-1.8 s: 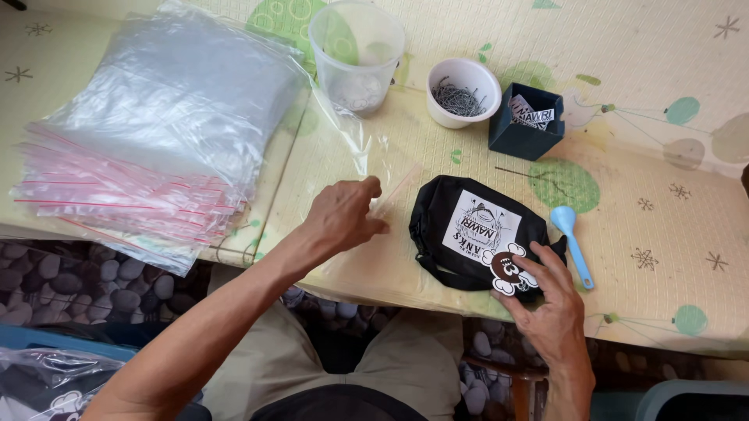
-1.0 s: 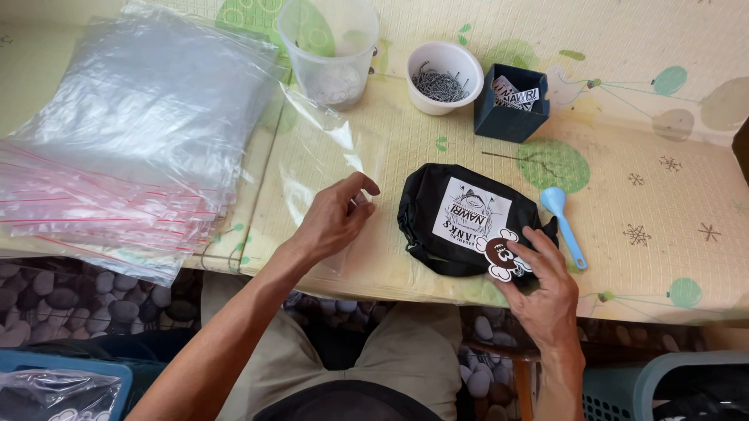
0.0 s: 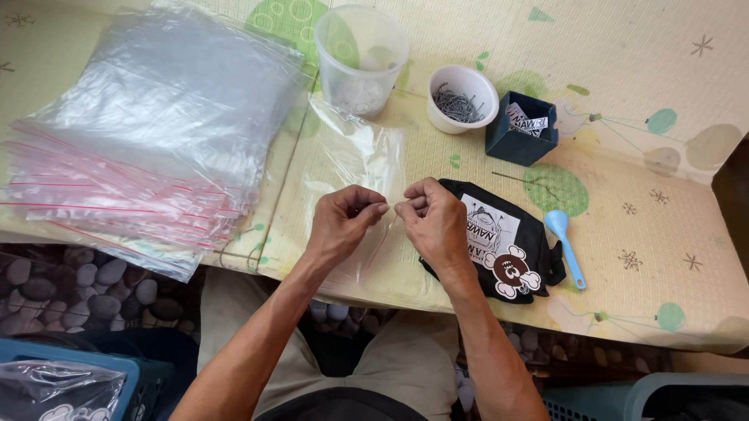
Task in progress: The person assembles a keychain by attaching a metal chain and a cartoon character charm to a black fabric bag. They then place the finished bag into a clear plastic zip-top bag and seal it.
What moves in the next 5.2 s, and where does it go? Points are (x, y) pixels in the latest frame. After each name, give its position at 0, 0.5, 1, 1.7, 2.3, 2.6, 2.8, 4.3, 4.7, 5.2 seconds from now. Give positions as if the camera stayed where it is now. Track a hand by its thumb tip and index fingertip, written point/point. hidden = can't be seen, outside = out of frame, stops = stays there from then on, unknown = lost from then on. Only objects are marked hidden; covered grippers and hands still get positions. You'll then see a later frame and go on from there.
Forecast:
black fabric bag with white label and cartoon charm: (491, 237) (491, 237) (491, 237) (516, 254) (515, 257) (506, 265) (500, 260) (368, 199) (364, 194) (359, 186)
clear plastic zip-top bag: (345, 187) (342, 186) (349, 189) (362, 197) (367, 207) (369, 206) (371, 206) (374, 213) (380, 209) (381, 215)
left hand: (386, 207)/(381, 202) (367, 188)/(376, 179) (397, 218)/(395, 201) (393, 209)/(424, 195) (409, 214)/(439, 217) (415, 209)/(441, 197) (422, 220)/(439, 205) (446, 238)/(464, 207) (475, 247)/(493, 209) (445, 210)/(448, 194)
right hand: (403, 204)/(409, 196) (403, 207)/(424, 200) (550, 276)/(564, 271) (551, 291)/(586, 268) (566, 298)/(578, 265) (558, 300)/(573, 264) (546, 289)/(567, 253) (442, 247)/(432, 238) (452, 227)/(442, 238) (478, 255)/(480, 235)

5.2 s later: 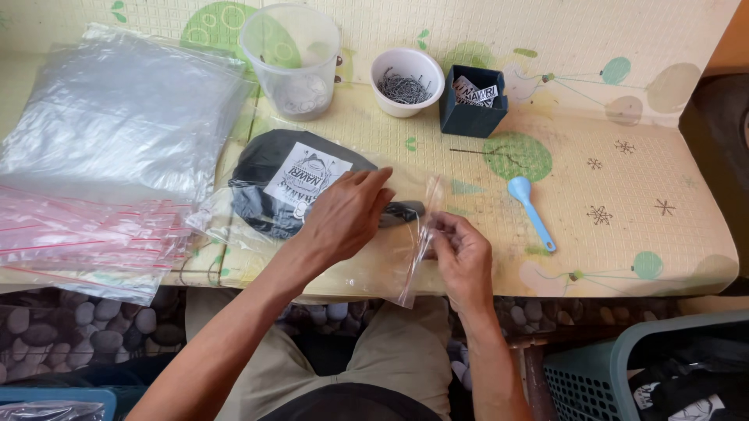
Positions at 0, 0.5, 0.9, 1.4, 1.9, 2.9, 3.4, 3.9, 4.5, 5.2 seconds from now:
left hand: (388, 193)/(390, 177) (366, 232)/(360, 201) (368, 237)/(363, 201) (386, 246)/(386, 208) (420, 282)/(420, 238) (397, 299)/(400, 311) (399, 304)/(402, 316) (406, 301)/(407, 314) (424, 321)/(416, 345) (437, 153)/(442, 140)
right hand: (432, 233)/(432, 212) (429, 191)/(406, 187) (384, 171)/(371, 169) (421, 201)/(452, 176) (438, 169)/(437, 172) (438, 171)/(436, 171) (437, 173)/(437, 172) (439, 174)/(446, 168) (433, 172)/(437, 168) (436, 169)/(444, 162)

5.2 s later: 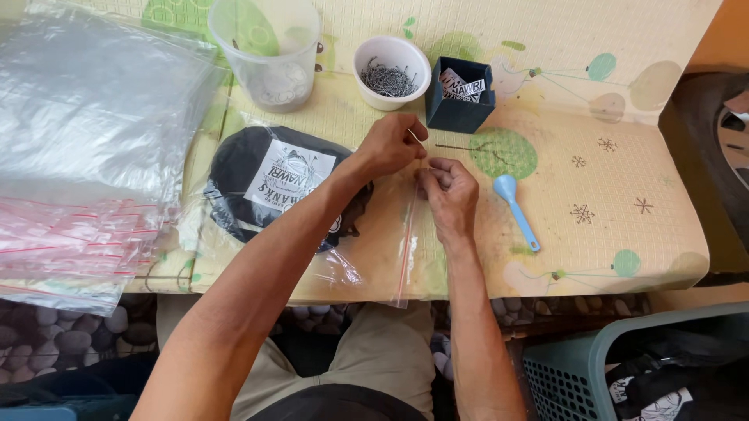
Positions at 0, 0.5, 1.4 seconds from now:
left hand: (422, 151)/(427, 137) (419, 142)/(424, 127) (416, 122)/(413, 114)
right hand: (421, 169)/(429, 161) (421, 169)/(429, 162) (416, 185)/(419, 182)

